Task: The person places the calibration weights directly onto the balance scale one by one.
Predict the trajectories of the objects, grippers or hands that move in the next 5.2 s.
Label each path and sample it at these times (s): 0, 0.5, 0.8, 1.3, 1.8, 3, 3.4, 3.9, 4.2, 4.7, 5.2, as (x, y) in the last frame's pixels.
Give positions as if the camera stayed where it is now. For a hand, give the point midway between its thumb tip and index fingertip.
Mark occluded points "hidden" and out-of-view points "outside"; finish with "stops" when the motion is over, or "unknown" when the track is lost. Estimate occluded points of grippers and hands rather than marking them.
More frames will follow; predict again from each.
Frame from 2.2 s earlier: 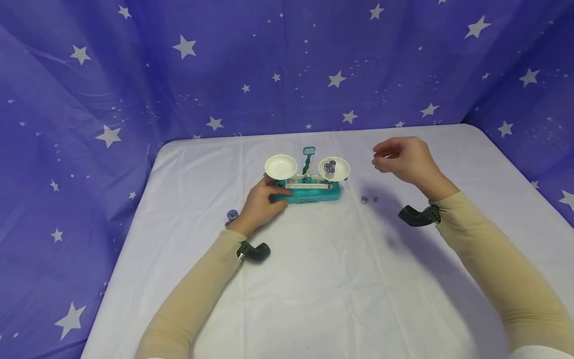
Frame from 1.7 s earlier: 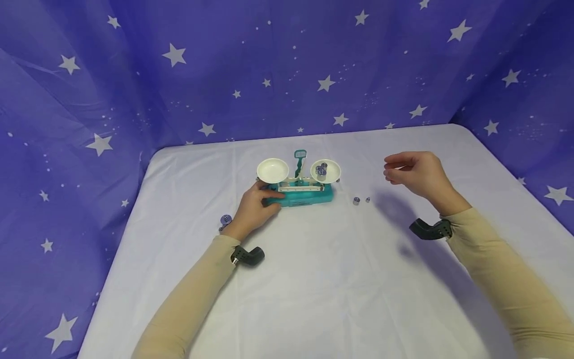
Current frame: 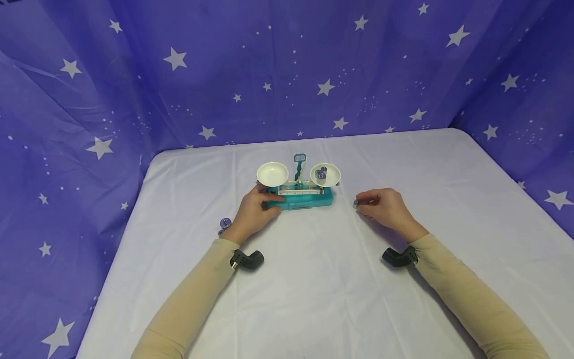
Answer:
small metal calibration weight: (356, 204) (356, 205) (355, 205) (354, 207) (354, 206) (354, 182) (353, 175) (349, 166) (341, 161) (329, 162) (326, 167)
right hand: (358, 205) (357, 204) (357, 205) (355, 207) (354, 208) (353, 183) (352, 177) (347, 169) (341, 162) (329, 164) (326, 166)

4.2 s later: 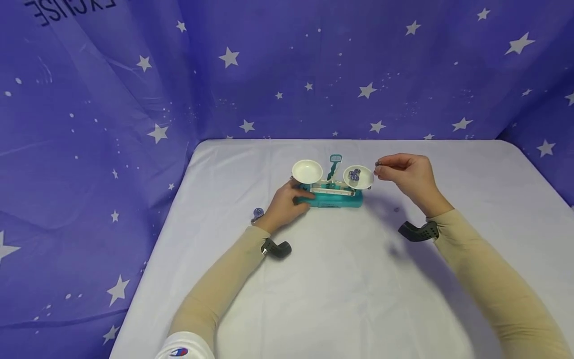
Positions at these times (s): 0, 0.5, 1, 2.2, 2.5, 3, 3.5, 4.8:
small metal calibration weight: (377, 166) (364, 164) (361, 170) (358, 179) stops
right hand: (377, 166) (364, 167) (361, 168) (358, 178) (364, 172) (390, 167) (406, 172) (413, 202)

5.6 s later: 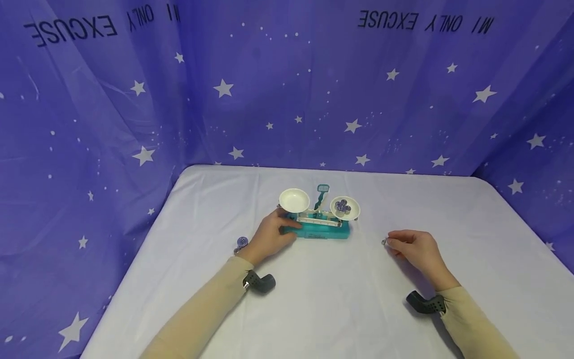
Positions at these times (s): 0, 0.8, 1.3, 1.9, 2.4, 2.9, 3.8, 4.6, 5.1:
tiny metal calibration weight: (384, 242) (383, 241) (380, 242) (383, 240) (384, 239) (383, 238) (384, 220) (373, 203) (363, 197)
right hand: (388, 239) (386, 240) (383, 239) (386, 237) (387, 237) (386, 238) (385, 219) (374, 204) (365, 196)

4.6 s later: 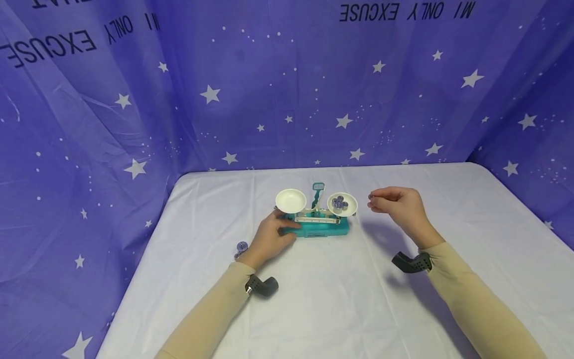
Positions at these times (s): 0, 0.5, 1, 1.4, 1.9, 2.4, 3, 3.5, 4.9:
tiny metal calibration weight: (370, 197) (359, 192) (350, 190) (348, 191) (348, 194) (346, 197) stops
right hand: (371, 198) (361, 191) (350, 189) (348, 191) (347, 193) (345, 198) (345, 197) (344, 197) (358, 192)

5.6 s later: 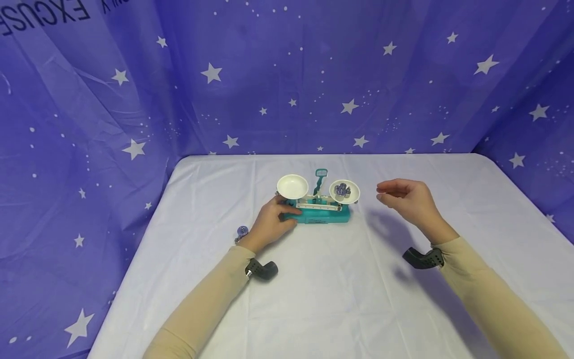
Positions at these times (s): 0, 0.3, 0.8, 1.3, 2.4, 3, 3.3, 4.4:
right hand: (378, 192) (382, 198) (374, 210) (350, 222) (333, 221) stops

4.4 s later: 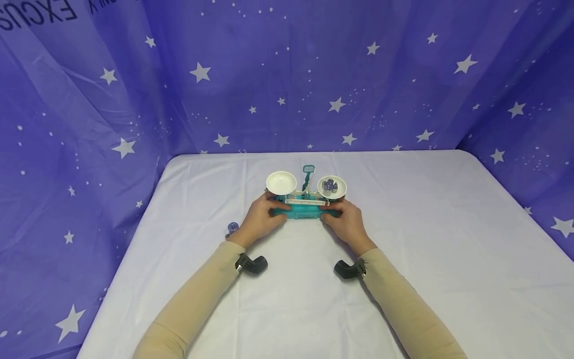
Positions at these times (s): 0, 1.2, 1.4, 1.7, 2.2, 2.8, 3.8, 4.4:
left hand: (285, 214) (261, 212) (248, 210) (228, 212) (225, 222) (231, 228) (230, 225) (225, 220)

